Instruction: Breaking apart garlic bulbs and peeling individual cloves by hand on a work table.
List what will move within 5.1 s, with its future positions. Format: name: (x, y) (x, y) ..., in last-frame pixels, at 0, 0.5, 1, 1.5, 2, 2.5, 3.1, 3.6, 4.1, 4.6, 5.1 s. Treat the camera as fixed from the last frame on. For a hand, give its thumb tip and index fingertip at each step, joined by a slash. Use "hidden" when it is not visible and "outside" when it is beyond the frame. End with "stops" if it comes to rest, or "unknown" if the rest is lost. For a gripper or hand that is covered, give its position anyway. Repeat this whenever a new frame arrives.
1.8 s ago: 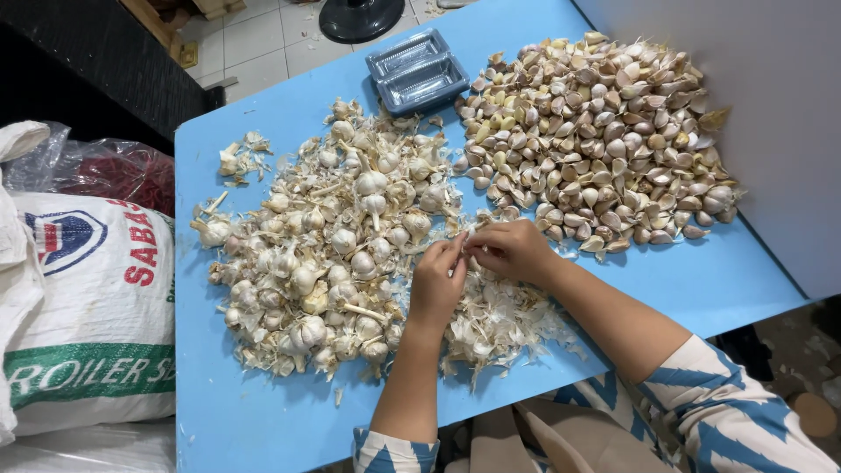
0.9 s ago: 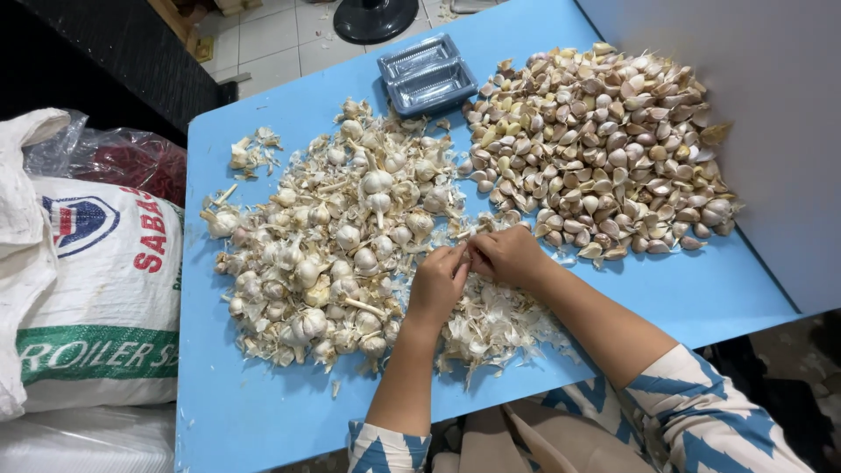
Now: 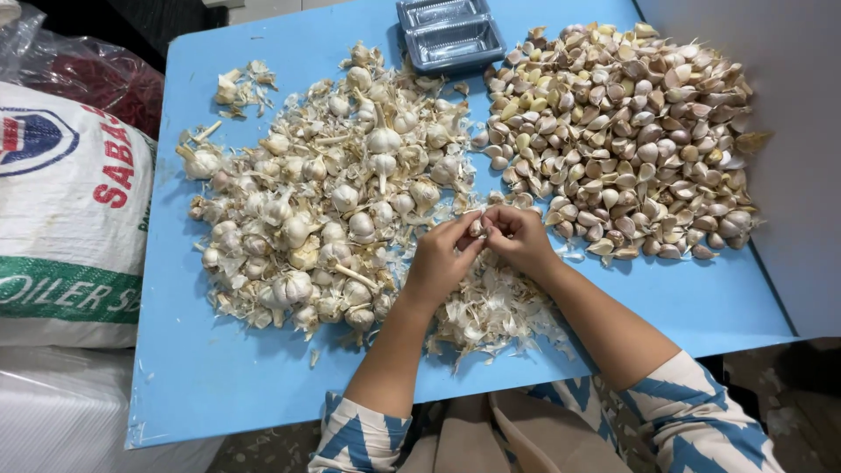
small pale garlic clove: (477, 227) (475, 227) (451, 211) (489, 213) hidden hidden hidden hidden hidden hidden hidden
pinkish garlic bulb piece: hidden hidden hidden hidden hidden hidden (465, 230) (477, 224) (447, 218) (468, 227) (471, 231)
left hand: (484, 243)/(483, 212) (480, 243)/(486, 220) (450, 220)/(455, 200) (486, 240)/(482, 217) (476, 233)/(477, 225) (456, 221)/(460, 218) (465, 254)/(465, 201) (476, 241)/(482, 203) (459, 235)/(448, 202) (469, 235)/(472, 210) (471, 237)/(477, 221)
right hand: (484, 229)/(481, 229) (502, 219)/(498, 220) (503, 214)/(488, 215) (489, 211)/(486, 223) (597, 140)/(572, 127) (460, 293)/(444, 264) (467, 238)/(465, 210) (485, 212)/(475, 209) (472, 248)/(472, 237) (478, 224)/(474, 212) (484, 231)/(487, 235)

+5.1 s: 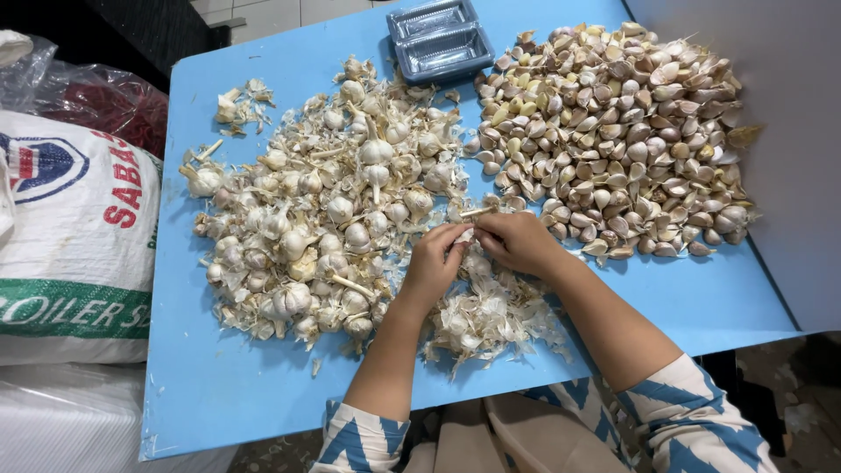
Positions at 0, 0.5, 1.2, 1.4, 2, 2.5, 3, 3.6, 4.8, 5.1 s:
pinkish garlic bulb piece: (465, 235) (451, 221) (454, 225) (453, 226) (453, 230) (476, 219) (468, 226) (465, 228) (474, 228) (475, 228)
left hand: (466, 241)/(471, 224) (445, 222)/(457, 209) (461, 227)/(456, 219) (456, 229)/(455, 223) (453, 239)/(453, 247) (467, 231)/(461, 230) (459, 230)/(460, 227) (457, 233)/(459, 233) (477, 237)/(471, 228) (474, 237)/(470, 228)
right hand: (479, 234)/(482, 238) (488, 221)/(484, 227) (474, 223)/(467, 204) (471, 229)/(466, 213) (480, 226)/(471, 220) (482, 218)/(478, 205) (469, 232)/(471, 219) (466, 232)/(455, 214) (472, 228)/(467, 220) (476, 233)/(463, 220)

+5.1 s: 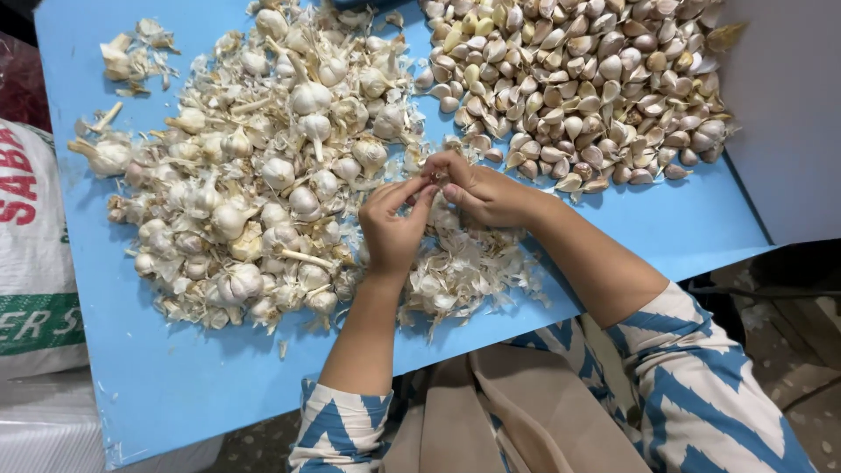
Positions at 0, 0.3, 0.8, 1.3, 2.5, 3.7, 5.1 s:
pinkish garlic bulb piece: (436, 177) (431, 181) (408, 183) (423, 183) (406, 171) (426, 181) (435, 177)
left hand: (436, 188)/(430, 177) (430, 182)/(428, 174) (402, 188)/(404, 176) (416, 191)/(423, 182) (417, 180)/(417, 157) (424, 186)/(424, 173) (437, 193)/(436, 170)
right hand: (437, 184)/(422, 169) (438, 187)/(436, 171) (438, 176)/(434, 174) (433, 183)/(426, 170) (439, 171)/(443, 170) (435, 167)/(425, 168) (441, 178)/(444, 177)

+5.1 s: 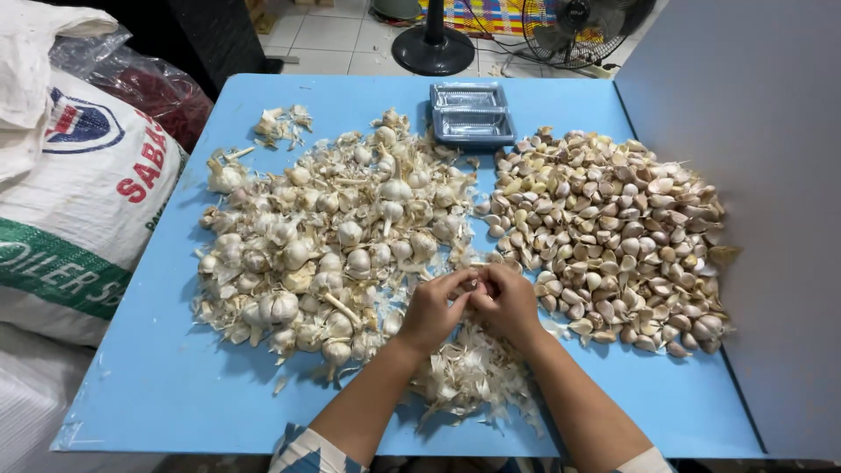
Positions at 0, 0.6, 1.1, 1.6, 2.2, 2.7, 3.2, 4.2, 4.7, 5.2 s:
left hand: (472, 295)/(478, 276) (473, 289)/(471, 270) (474, 287)/(476, 269) (467, 281)/(463, 259) (465, 298)/(469, 283) (469, 295)/(476, 280) (479, 290)/(483, 273) (470, 284)/(462, 267) (468, 292)/(471, 283) (467, 290)/(470, 273)
right hand: (477, 287)/(480, 286) (487, 280)/(489, 279) (491, 280)/(493, 283) (496, 273)/(481, 266) (469, 285)/(464, 280) (475, 283)/(480, 284) (483, 285)/(482, 289) (474, 276)/(469, 268) (479, 291)/(471, 294) (482, 270)/(475, 268)

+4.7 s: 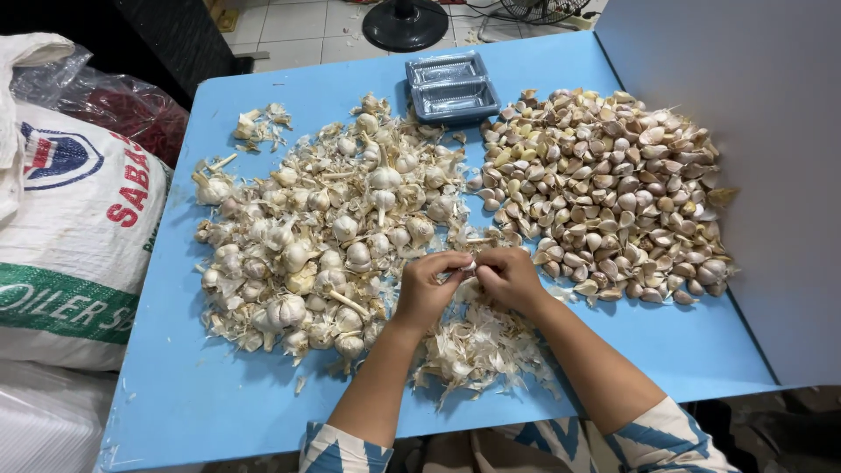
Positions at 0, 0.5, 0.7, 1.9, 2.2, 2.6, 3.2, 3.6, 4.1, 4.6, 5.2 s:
pinkish garlic bulb piece: (469, 265) (467, 262) (463, 266) (470, 260) (470, 258) (468, 262) (469, 263) (474, 267) (471, 262) (450, 248) hidden
left hand: (472, 272)/(473, 263) (470, 270)/(471, 253) (468, 272)/(469, 258) (475, 270)/(472, 248) (474, 266)/(475, 247) (474, 266)/(477, 249) (471, 273)/(473, 254) (473, 278)/(477, 254) (471, 271)/(477, 246) (453, 257)/(453, 242) (482, 273)/(480, 274)
right hand: (482, 269)/(475, 272) (482, 248)/(475, 248) (469, 263)/(463, 259) (475, 258)/(473, 262) (485, 252)/(481, 252) (505, 242)/(503, 242) (478, 257)/(472, 253) (477, 266)/(478, 257) (479, 265)/(475, 268) (501, 249)/(485, 244) (521, 219)/(527, 229)

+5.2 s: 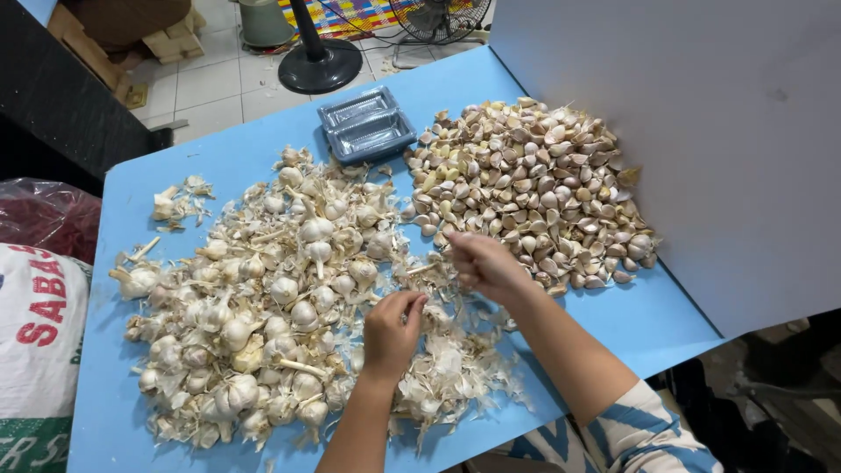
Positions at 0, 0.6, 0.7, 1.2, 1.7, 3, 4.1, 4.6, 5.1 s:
white garlic bulb: hidden hidden hidden (364, 287) (364, 287) (381, 287) (372, 285) (380, 279) (394, 286)
left hand: (429, 300)/(428, 301) (437, 335)/(436, 308) (416, 315)/(416, 293) (347, 289)/(356, 282) (346, 283)/(355, 277) (365, 278)/(376, 273) (355, 297)/(363, 288) (388, 284)/(371, 261) (382, 288)/(390, 278)
right hand: (453, 239)/(460, 248) (420, 298)/(409, 266) (422, 295)/(410, 279) (507, 293)/(492, 273) (427, 300)/(410, 277) (435, 227)/(430, 222) (398, 283)/(391, 282) (382, 311)/(377, 267) (387, 292)/(399, 275)

